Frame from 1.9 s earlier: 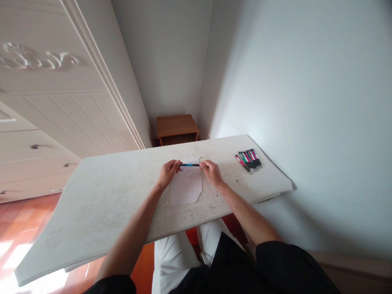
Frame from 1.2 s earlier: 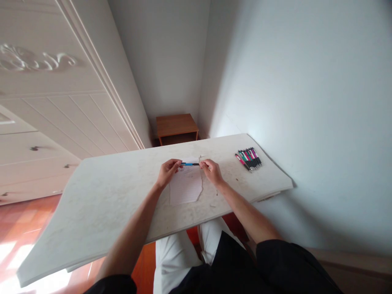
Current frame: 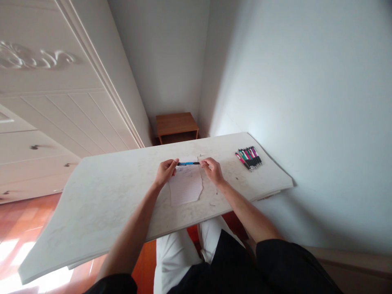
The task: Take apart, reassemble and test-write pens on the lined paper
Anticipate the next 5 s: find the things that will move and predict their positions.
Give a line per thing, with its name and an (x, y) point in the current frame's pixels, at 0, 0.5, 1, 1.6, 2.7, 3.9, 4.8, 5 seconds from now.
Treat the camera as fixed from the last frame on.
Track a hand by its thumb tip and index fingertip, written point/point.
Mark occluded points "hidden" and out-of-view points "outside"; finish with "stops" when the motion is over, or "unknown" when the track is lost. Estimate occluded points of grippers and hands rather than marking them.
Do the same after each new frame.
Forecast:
left hand: (179, 159)/(178, 169) (180, 162)/(178, 159) (180, 163)/(179, 163) (177, 161)/(179, 165) (180, 164)/(178, 158) (176, 160)/(180, 164) stops

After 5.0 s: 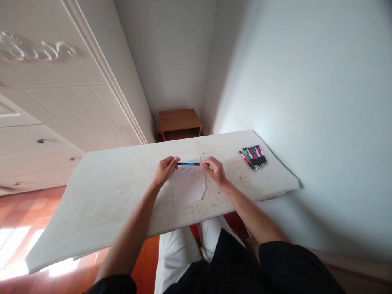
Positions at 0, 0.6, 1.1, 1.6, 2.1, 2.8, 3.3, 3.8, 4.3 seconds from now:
blue click pen with black grip: (189, 164) (191, 164) (190, 164) (191, 164) (191, 163) (192, 162) (191, 163) (191, 160) (184, 151)
right hand: (202, 164)/(202, 168) (203, 163)/(204, 168) (203, 164)/(203, 168) (203, 165)/(203, 168) (203, 164)/(204, 167) (201, 165)/(201, 164) (200, 166)/(201, 166) (198, 166)/(203, 154) (209, 155)/(210, 149)

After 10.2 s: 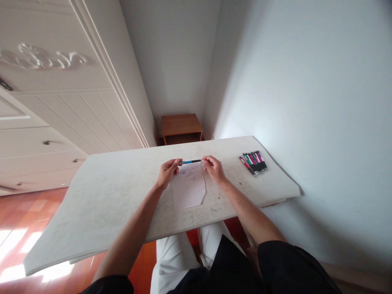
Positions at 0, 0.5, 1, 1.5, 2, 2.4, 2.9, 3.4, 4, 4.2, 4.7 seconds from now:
right hand: (203, 161)/(202, 161) (205, 159)/(204, 160) (204, 161)/(203, 162) (204, 161)/(203, 162) (204, 161)/(203, 162) (204, 160)/(203, 161) (203, 161)/(203, 162) (204, 160)/(203, 161) (199, 165)/(200, 164) stops

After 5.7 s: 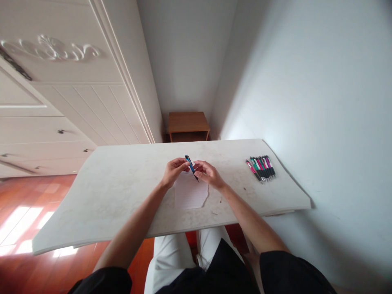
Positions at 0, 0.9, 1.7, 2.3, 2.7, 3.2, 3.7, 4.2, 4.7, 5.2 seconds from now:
blue click pen with black grip: (192, 167) (193, 170) (192, 171) (199, 169) (201, 162) (204, 164) (205, 164) (208, 167) (211, 164) (209, 167)
left hand: (189, 163)/(188, 163) (193, 168)/(192, 167) (193, 174)/(192, 171) (187, 164)/(186, 168) (178, 158)/(177, 164) (179, 161)/(179, 165) stops
right hand: (195, 174)/(193, 164) (194, 168)/(198, 152) (193, 171)/(196, 154) (198, 166)/(199, 166) (205, 151)/(202, 155) (206, 150)/(196, 155) (206, 149)/(202, 157) (211, 150)/(210, 159) (214, 149)/(207, 151) (210, 150)/(199, 151)

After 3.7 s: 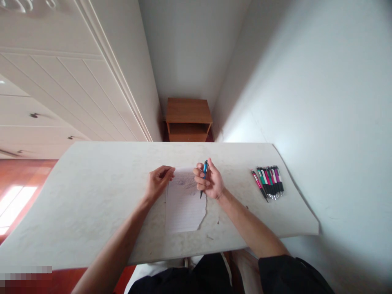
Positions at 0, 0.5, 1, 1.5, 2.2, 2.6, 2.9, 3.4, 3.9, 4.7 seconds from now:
right hand: (208, 158)/(201, 168) (213, 161)/(211, 171) (217, 158)/(208, 162) (212, 162)/(198, 163) (210, 160)/(211, 176) (211, 163)/(212, 175) (211, 159)/(210, 174) (214, 158)/(209, 175) (210, 160)/(209, 175) (216, 158)/(206, 173)

